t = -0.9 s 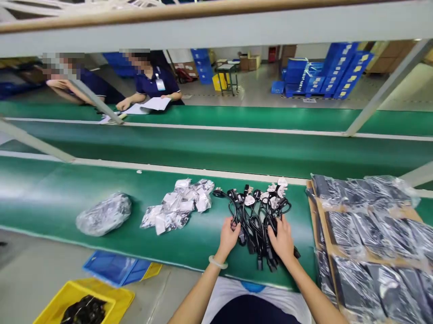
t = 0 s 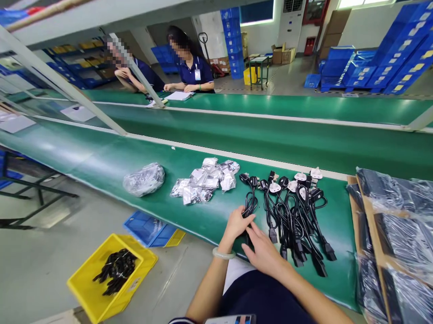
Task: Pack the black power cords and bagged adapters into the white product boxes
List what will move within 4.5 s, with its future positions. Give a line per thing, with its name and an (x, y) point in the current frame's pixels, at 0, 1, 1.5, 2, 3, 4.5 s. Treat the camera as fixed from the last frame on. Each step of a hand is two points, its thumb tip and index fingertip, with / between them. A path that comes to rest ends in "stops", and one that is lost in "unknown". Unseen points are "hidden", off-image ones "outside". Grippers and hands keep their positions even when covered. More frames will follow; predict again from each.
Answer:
black power cord: (250, 207) (225, 205) stops
black power cord: (269, 207) (256, 221) (234, 204) (234, 204) (234, 204) hidden
black power cord: hidden hidden (282, 219) (268, 220) (249, 210) hidden
black power cord: hidden hidden hidden hidden (276, 221) (259, 209)
black power cord: hidden hidden hidden hidden (346, 235) (297, 225)
left hand: (252, 214)/(248, 214) (260, 214)/(259, 209) (265, 214)/(257, 207) (269, 220)/(269, 220) (281, 221)/(271, 222) (262, 206)/(259, 211)
right hand: (247, 242)/(246, 225) (266, 236)/(258, 222) (296, 218)/(299, 219) (268, 242)/(267, 222) (345, 230)/(345, 226) (293, 233)/(300, 217)

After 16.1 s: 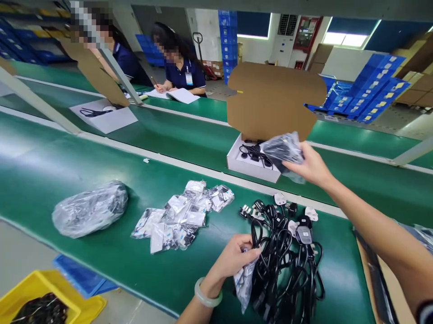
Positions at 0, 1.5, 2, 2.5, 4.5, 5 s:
black adapter in clear bag: (282, 151) (286, 172) (318, 176) (318, 176) hidden hidden
black adapter in clear bag: (389, 235) (389, 235) (389, 235) (389, 235) (389, 235) (319, 199)
small clear bag of parts: (244, 281) (237, 292) (277, 260) (258, 264) (406, 201) hidden
black power cord: (256, 238) (253, 237) (293, 218) (403, 158) outside outside
left hand: (264, 250)/(258, 256) (264, 246)/(258, 252) (310, 234)/(306, 234) (302, 238)/(296, 233) unknown
right hand: (282, 162)/(293, 153) (296, 180)/(288, 172) (308, 220)/(290, 203) (407, 140)/(395, 145) (402, 218)/(406, 218) unknown

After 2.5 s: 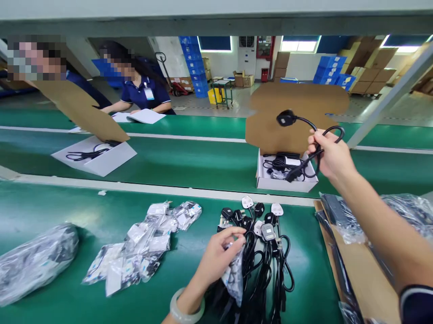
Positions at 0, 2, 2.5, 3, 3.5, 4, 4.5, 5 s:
black adapter in clear bag: (342, 216) (342, 216) (277, 196) (215, 177) (154, 158) (161, 155) (170, 161) (181, 159)
small clear bag of parts: (233, 273) (346, 180) hidden hidden hidden hidden hidden hidden
black power cord: (318, 147) (357, 181) (357, 181) hidden hidden hidden hidden hidden
right hand: (314, 132)/(311, 137) (345, 196)/(351, 195) unknown

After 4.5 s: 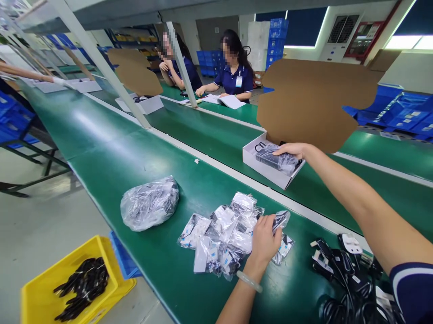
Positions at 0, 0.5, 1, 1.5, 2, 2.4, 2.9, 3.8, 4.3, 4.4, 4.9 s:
black adapter in clear bag: (276, 158) (285, 160) (304, 175) (416, 213) (416, 213) (416, 213) (416, 213) hidden hidden hidden hidden
small clear bag of parts: (280, 221) (280, 221) (281, 222) (301, 228) (359, 220) hidden hidden hidden hidden hidden hidden
black power cord: (332, 310) (332, 310) (332, 310) (332, 310) (332, 310) (332, 310) (338, 311) (406, 207) outside outside outside
left hand: (277, 226)/(279, 218) (278, 226)/(280, 219) (281, 226)/(281, 217) (299, 241)/(302, 236) (300, 239)/(299, 233) (307, 245)/(304, 240) (324, 263)/(321, 257) (319, 256)/(311, 251) (319, 256)/(311, 252) (319, 257)/(310, 252) (322, 263)/(310, 255)
right hand: (271, 156)/(271, 158) (281, 161)/(283, 155) (298, 183)/(294, 173) (316, 227)/(304, 218) (358, 227)/(340, 221) (360, 309)/(358, 310) outside (414, 218)/(403, 206) (424, 218)/(399, 204) (431, 226)/(404, 217) outside

